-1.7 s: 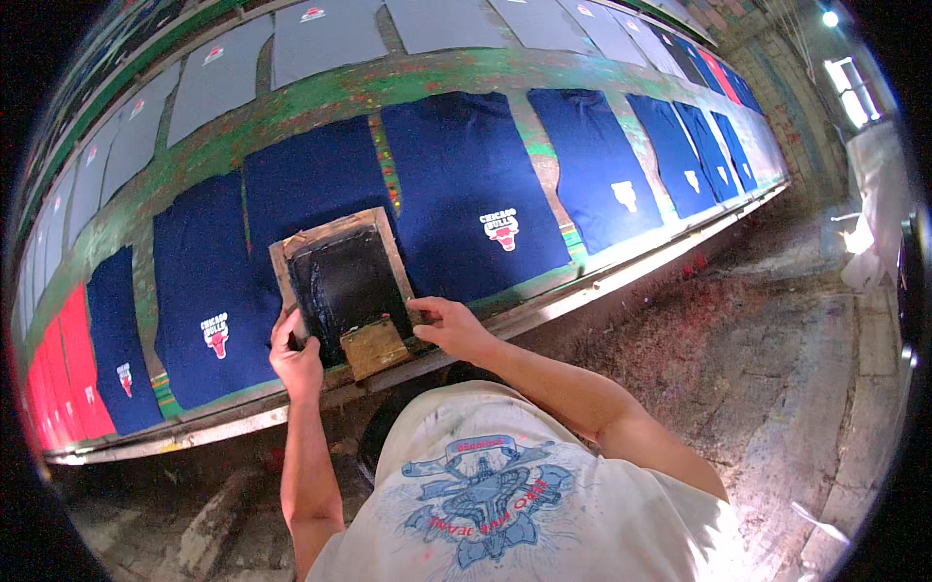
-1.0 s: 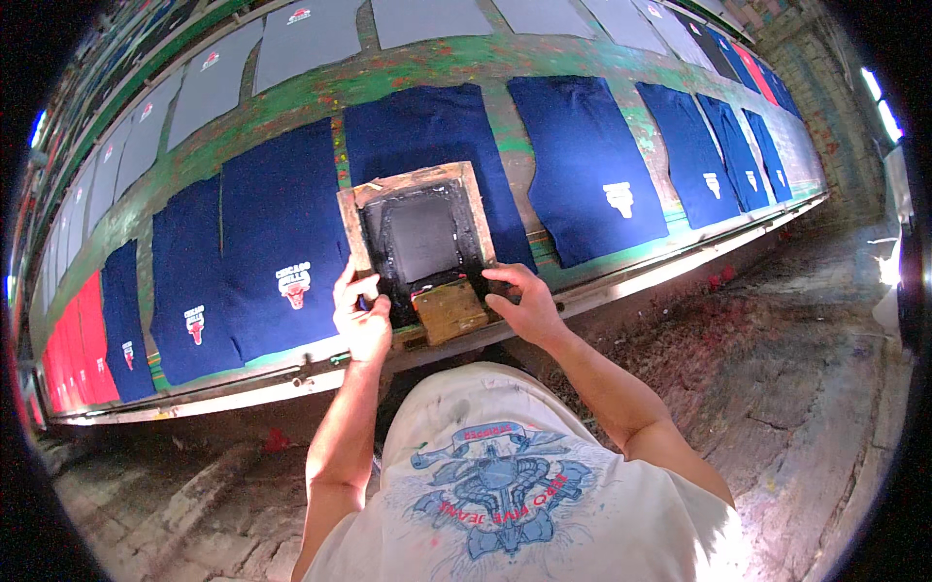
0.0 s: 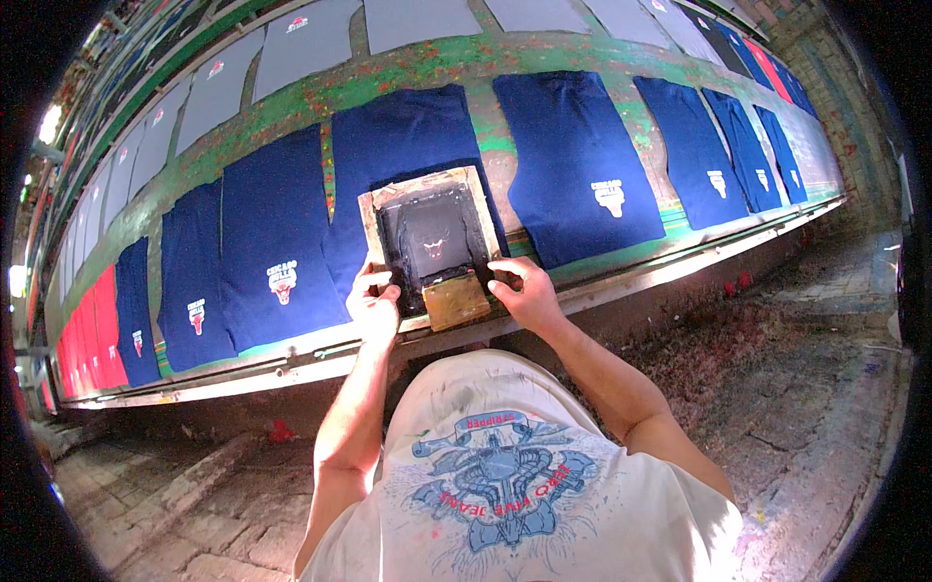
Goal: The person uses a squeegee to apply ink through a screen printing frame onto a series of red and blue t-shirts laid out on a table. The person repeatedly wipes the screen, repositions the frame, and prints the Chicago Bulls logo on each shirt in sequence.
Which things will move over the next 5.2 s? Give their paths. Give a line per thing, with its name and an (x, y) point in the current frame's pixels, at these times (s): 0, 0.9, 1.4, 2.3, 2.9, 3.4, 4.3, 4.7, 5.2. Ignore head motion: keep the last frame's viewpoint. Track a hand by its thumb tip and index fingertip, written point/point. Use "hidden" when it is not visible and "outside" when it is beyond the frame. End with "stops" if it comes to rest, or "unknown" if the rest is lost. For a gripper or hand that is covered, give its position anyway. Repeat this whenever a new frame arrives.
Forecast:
wooden squeegee: (456, 301) (450, 302) (450, 288) (450, 289) (448, 258) (440, 259) (444, 294) (450, 305) (451, 305)
left hand: (392, 290)/(386, 272) (392, 291)/(385, 275) (395, 289)/(390, 275) (397, 289)/(393, 277) (397, 287)/(390, 266) (399, 290)/(374, 252) (395, 298)/(371, 262) (396, 290)/(379, 254) (385, 287)/(380, 261)
right hand: (491, 284)/(491, 265) (466, 327)/(455, 299) (464, 303)/(443, 292) (475, 302)/(453, 291) (468, 259)/(429, 266) (460, 274)/(430, 259) (458, 304)/(431, 291) (468, 315)/(453, 284) (497, 282)/(497, 250)

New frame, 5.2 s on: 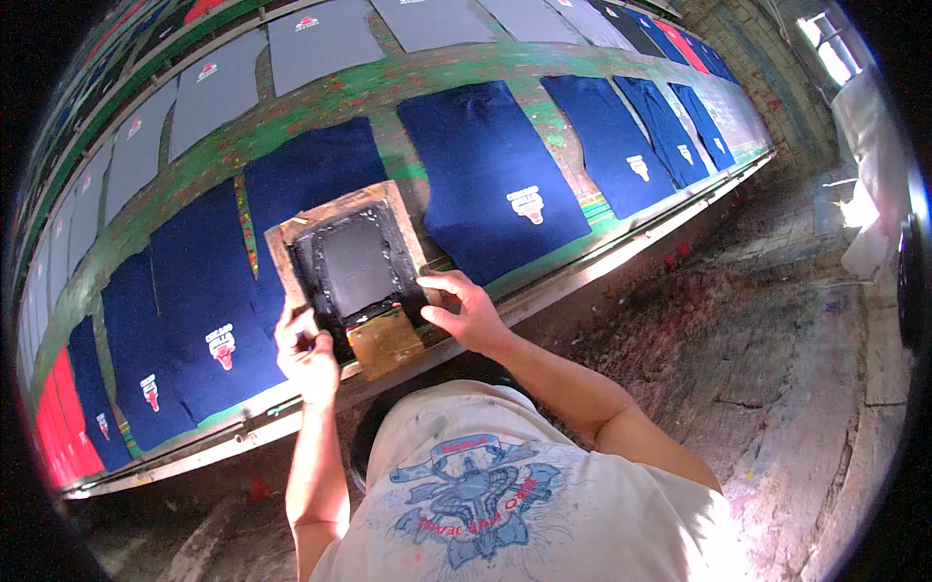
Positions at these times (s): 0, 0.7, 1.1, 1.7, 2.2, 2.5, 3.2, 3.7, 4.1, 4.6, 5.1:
wooden screen printing frame: (355, 278) (514, 216) (519, 220) (518, 221) (521, 221) (512, 224) (515, 219) (509, 223) (507, 229) (509, 227) (512, 223)
wooden squeegee: (386, 343) (541, 267) (543, 267) (540, 266) (542, 264) (559, 257) (552, 244) (550, 241) (522, 212) (524, 210) (541, 246)
left hand: (319, 336)/(309, 311) (477, 265)/(477, 246) (481, 265)/(479, 249) (481, 264)/(478, 249) (481, 265)/(480, 250) (483, 264)/(482, 251) (492, 258)/(462, 231) (485, 267)/(456, 237) stops
right hand: (426, 312)/(421, 280) (575, 246)/(566, 227) (579, 247)/(569, 228) (578, 247)/(568, 227) (579, 242)/(571, 222) (574, 275)/(564, 255) (570, 249)/(554, 238) (565, 237)/(549, 234) (540, 219)/(520, 207) (543, 210)/(522, 208) (560, 253)/(538, 245)

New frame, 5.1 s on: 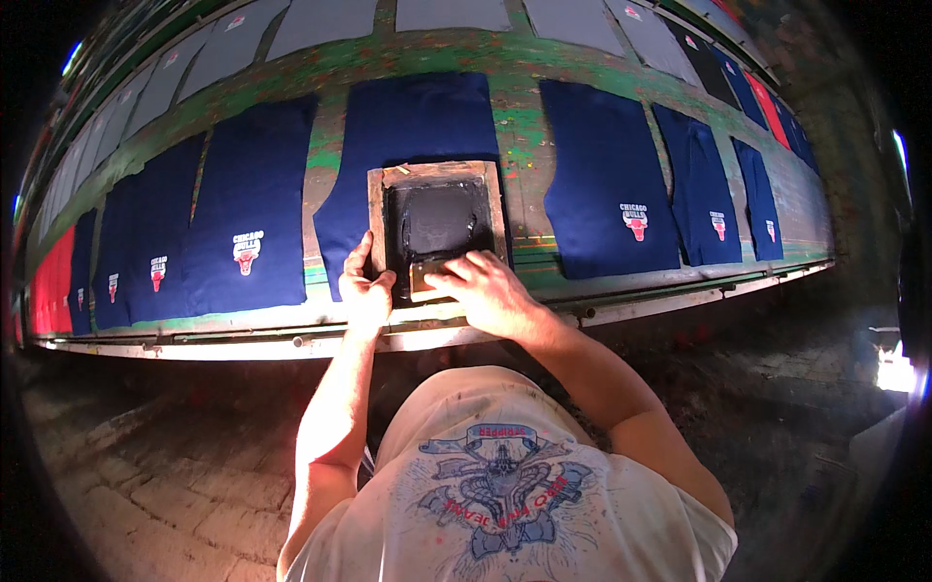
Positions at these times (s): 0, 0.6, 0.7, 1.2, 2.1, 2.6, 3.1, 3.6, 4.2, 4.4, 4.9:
wooden screen printing frame: (438, 240) (435, 237) (435, 236) (471, 209) (628, 230) (626, 231) (626, 232) (619, 231) stops
wooden squeegee: (440, 279) (440, 295) (439, 296) (478, 283) (633, 285) (630, 283) (632, 282) (647, 280) (644, 234) (641, 210) (643, 246)
left hand: (388, 277)/(370, 235) (383, 275)/(378, 234) (380, 276)/(381, 241) (401, 260)/(403, 237) (587, 259)/(595, 250) (585, 257)/(591, 250) stops
right hand: (463, 294)/(434, 277) (494, 287)/(496, 257) (490, 294)/(489, 264) (535, 293)/(538, 258) (667, 284)/(666, 266) (667, 281)/(664, 264) (669, 280)/(666, 263) (661, 297)/(663, 277) (655, 239)/(646, 228) (651, 221)/(640, 207) (654, 246)/(642, 236)

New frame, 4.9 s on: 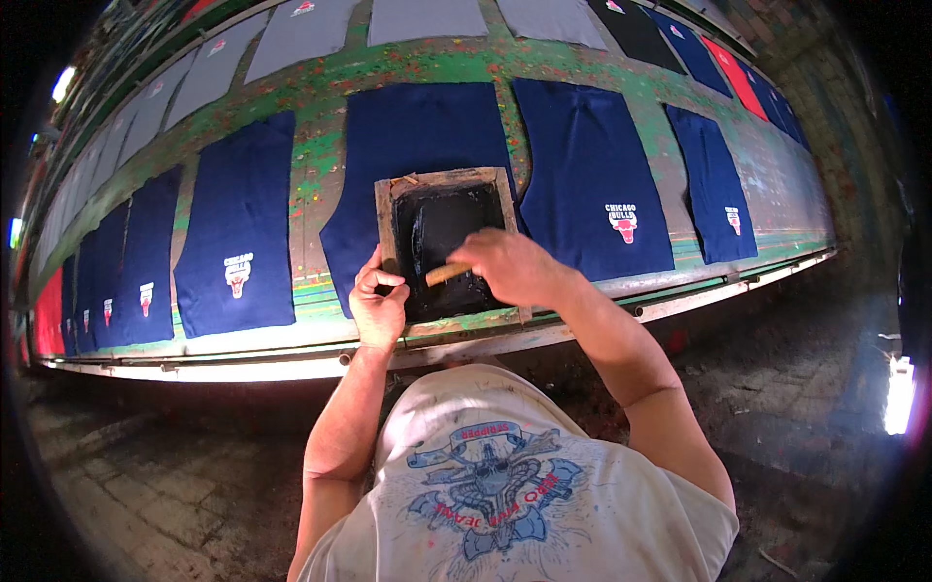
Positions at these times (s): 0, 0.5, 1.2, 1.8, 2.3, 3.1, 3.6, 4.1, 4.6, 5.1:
wooden screen printing frame: (450, 252) (446, 252) (446, 248) (448, 248) (456, 234) (613, 229) stops
wooden squeegee: (457, 268) (454, 278) (459, 312) (461, 311) (473, 311) (635, 282) (638, 286) (637, 285) (637, 283) (646, 282)
left hand: (402, 287)/(400, 283) (396, 289)/(394, 286) (390, 288)/(389, 282) (399, 287)/(402, 267) (400, 279)/(402, 269) (574, 262)/(577, 256) stops
right hand: (478, 267)/(453, 256) (470, 296)/(441, 279) (495, 315)/(492, 285) (506, 302)/(513, 274) (522, 306)/(523, 281) (658, 279)/(656, 262) (661, 280)/(660, 264) (661, 279)/(659, 265) (664, 276)/(663, 259) (669, 304)/(672, 287)

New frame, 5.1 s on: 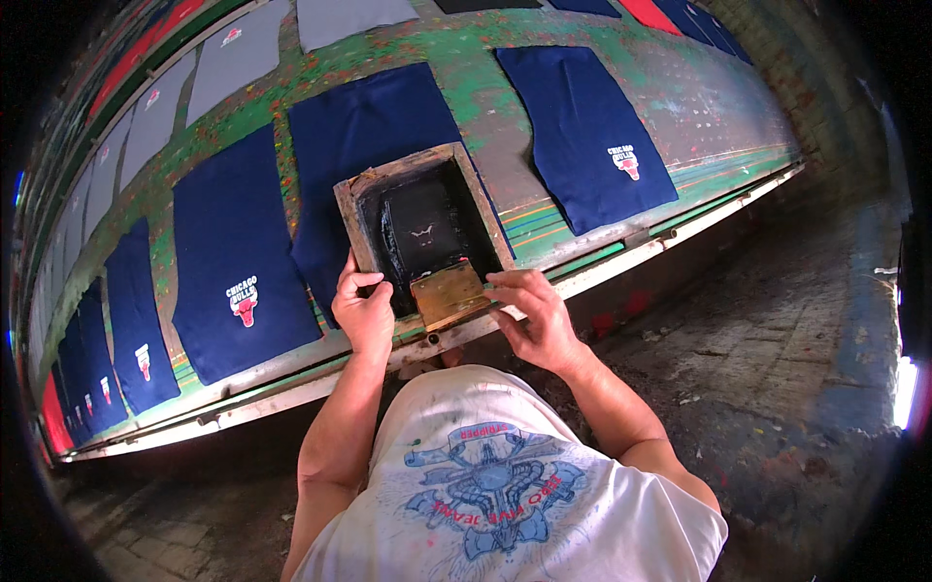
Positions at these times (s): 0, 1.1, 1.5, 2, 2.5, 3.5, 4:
wooden screen printing frame: (424, 237) (420, 242) (420, 241) (424, 243) (423, 238) (459, 190) (604, 160)
wooden squeegee: (450, 295) (416, 211) (445, 284) (424, 229) (451, 300) (499, 266) (640, 216)
left hand: (386, 284)/(378, 279) (367, 279)/(360, 256) (369, 279)/(361, 256) (371, 276)/(363, 252) (375, 282)/(359, 249) (397, 261)/(388, 234) (572, 207)/(573, 191)
right hand: (498, 313)/(490, 293) (435, 222)/(407, 214) (468, 291)/(437, 284) (450, 234)/(414, 224) (473, 327)/(447, 301) (556, 259)/(546, 218) (665, 210)/(659, 189)

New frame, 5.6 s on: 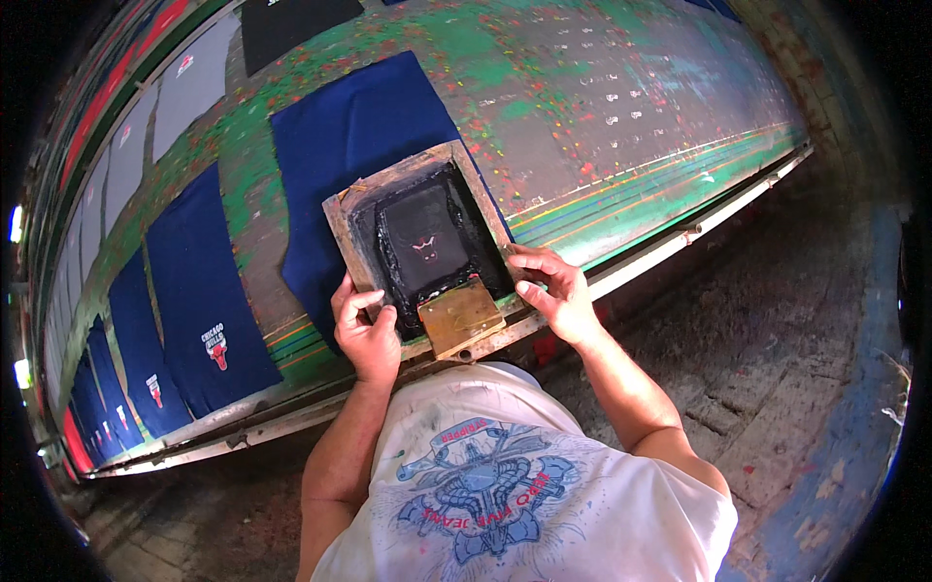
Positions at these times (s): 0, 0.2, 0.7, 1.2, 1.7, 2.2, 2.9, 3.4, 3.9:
wooden squeegee: (460, 317) (460, 313) (459, 311) (460, 312) (462, 313) (463, 310) (455, 309) (448, 279) (447, 291)
left hand: (389, 307)/(378, 298) (387, 303)/(376, 296) (387, 300)/(376, 295) (393, 296)/(386, 288) (381, 293)/(343, 265) (370, 305)/(335, 277) (381, 301)/(347, 272) stops
right hand: (517, 288)/(512, 259) (518, 282)/(514, 251) (524, 279)/(522, 249) (530, 314)/(531, 284) (512, 339)/(513, 324) (527, 340)/(508, 325) (482, 330)/(448, 313) (479, 272)/(446, 269) (479, 304)/(439, 293)

